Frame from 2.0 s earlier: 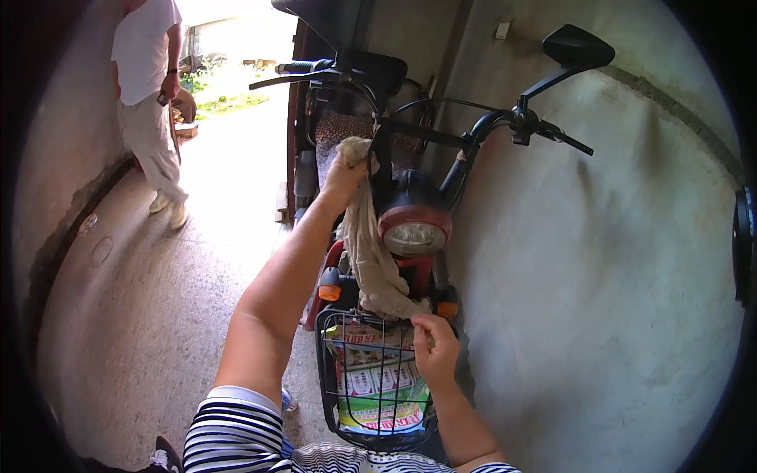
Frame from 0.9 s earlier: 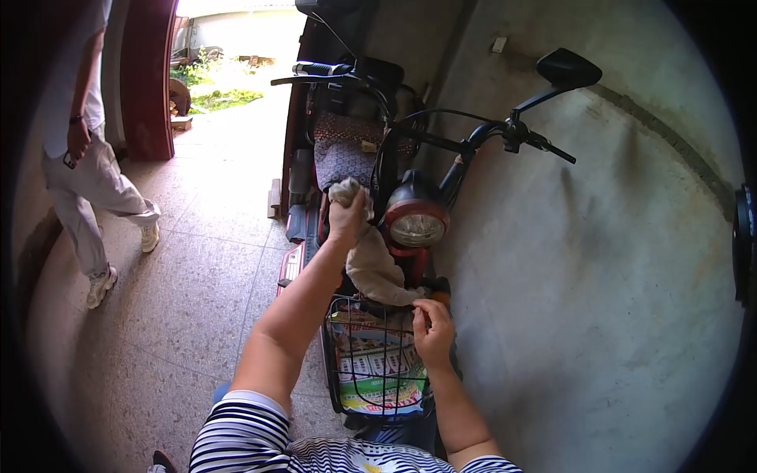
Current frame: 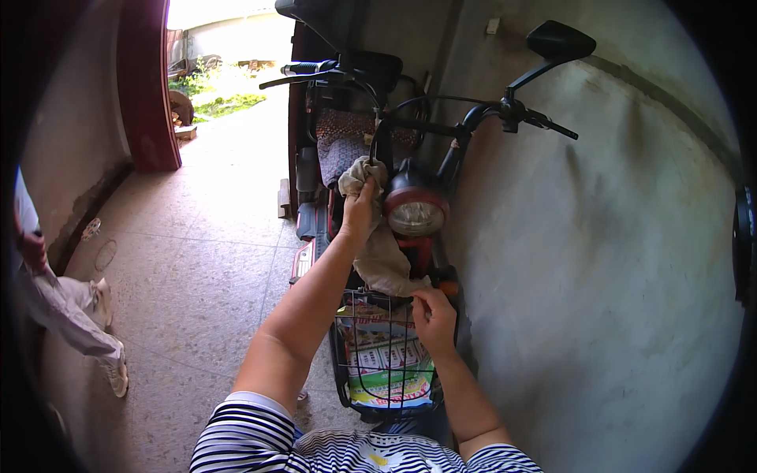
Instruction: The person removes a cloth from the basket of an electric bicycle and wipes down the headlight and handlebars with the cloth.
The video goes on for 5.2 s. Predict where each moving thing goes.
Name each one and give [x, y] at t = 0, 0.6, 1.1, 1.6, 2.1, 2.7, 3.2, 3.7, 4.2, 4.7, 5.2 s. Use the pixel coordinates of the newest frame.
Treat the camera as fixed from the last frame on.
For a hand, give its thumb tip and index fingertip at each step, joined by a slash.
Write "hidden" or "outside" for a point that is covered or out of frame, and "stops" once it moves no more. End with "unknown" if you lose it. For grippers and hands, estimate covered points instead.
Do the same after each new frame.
beige cloth: [378, 246] [381, 228] [376, 225] [375, 245] [357, 209] [372, 228] [369, 224] [362, 223] [368, 252] [363, 250] [347, 242]
left hand: [367, 174]/[374, 170] [381, 150]/[384, 134] [376, 161]/[383, 156] [378, 183]/[384, 167] [347, 113]/[348, 108] [380, 123]/[377, 133] [376, 125]/[375, 128] [352, 131]/[363, 131] [366, 174]/[372, 177] [370, 167]/[373, 176] [309, 172]/[316, 174]

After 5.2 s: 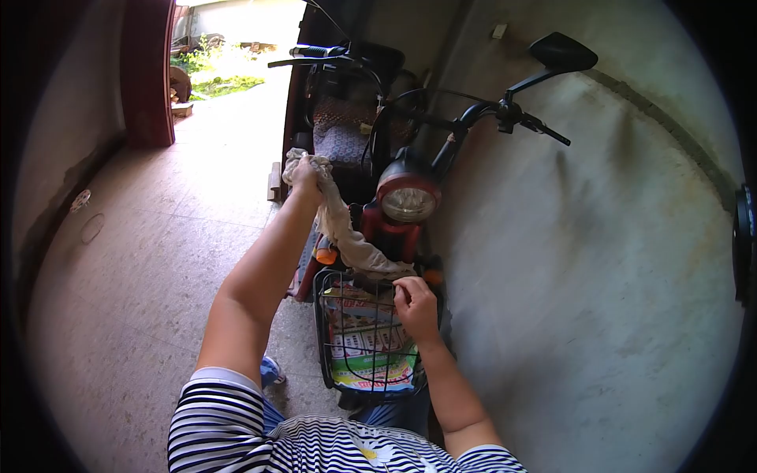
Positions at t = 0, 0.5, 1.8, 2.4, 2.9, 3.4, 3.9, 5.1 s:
beige cloth: [338, 225] [356, 265] [445, 206] [434, 210] [431, 220] [457, 204] [438, 212] [431, 222]
left hand: [308, 154]/[315, 155] [349, 253]/[360, 252] [409, 302]/[408, 271] [405, 300]/[407, 271] [406, 305]/[403, 282] [405, 303]/[403, 280] [405, 303]/[402, 283] [406, 303]/[399, 288]
right hand: [400, 284]/[399, 279] [402, 287]/[400, 281] [462, 143]/[462, 141] [398, 145]/[398, 150] [402, 147]/[403, 151] [483, 136]/[485, 130] [451, 163]/[445, 151] [436, 148]/[443, 142]

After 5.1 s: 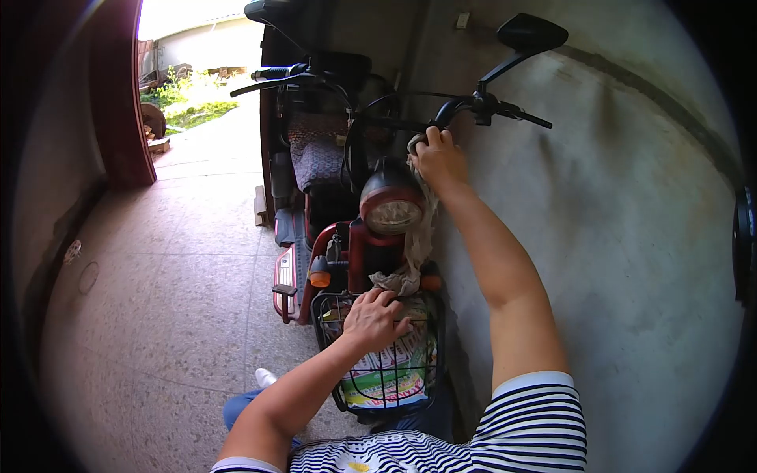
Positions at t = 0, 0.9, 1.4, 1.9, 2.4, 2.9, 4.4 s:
beige cloth: [420, 231] [417, 245] [416, 263] [424, 221] [425, 214] [425, 214] [415, 264]
right hand: [414, 153]/[421, 147] [430, 202]/[426, 189] [430, 242]/[435, 236] [446, 135]/[451, 132] [449, 120]/[443, 117] [456, 99]/[467, 106] [417, 206]/[417, 207]

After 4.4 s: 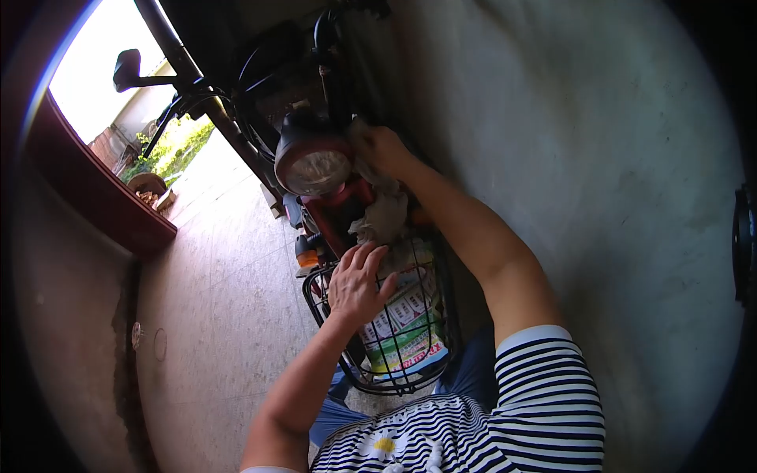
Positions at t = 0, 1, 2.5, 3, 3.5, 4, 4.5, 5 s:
beige cloth: [384, 203] [381, 216] [400, 219] [429, 214] [412, 200] [468, 175] [424, 204] [440, 202]
left hand: [391, 274]/[381, 245] [395, 275]/[385, 244] [394, 273]/[381, 246] [392, 271]/[375, 240] [389, 273]/[367, 238] [412, 257]/[391, 231] [406, 255]/[387, 229] [404, 257]/[386, 233]
right hand: [353, 142]/[359, 142] [357, 152]/[355, 152] [419, 197]/[415, 193] [440, 175]/[433, 159] [401, 175]/[407, 172] [479, 132]/[474, 130] [381, 179]/[388, 192] [407, 192]/[409, 191]

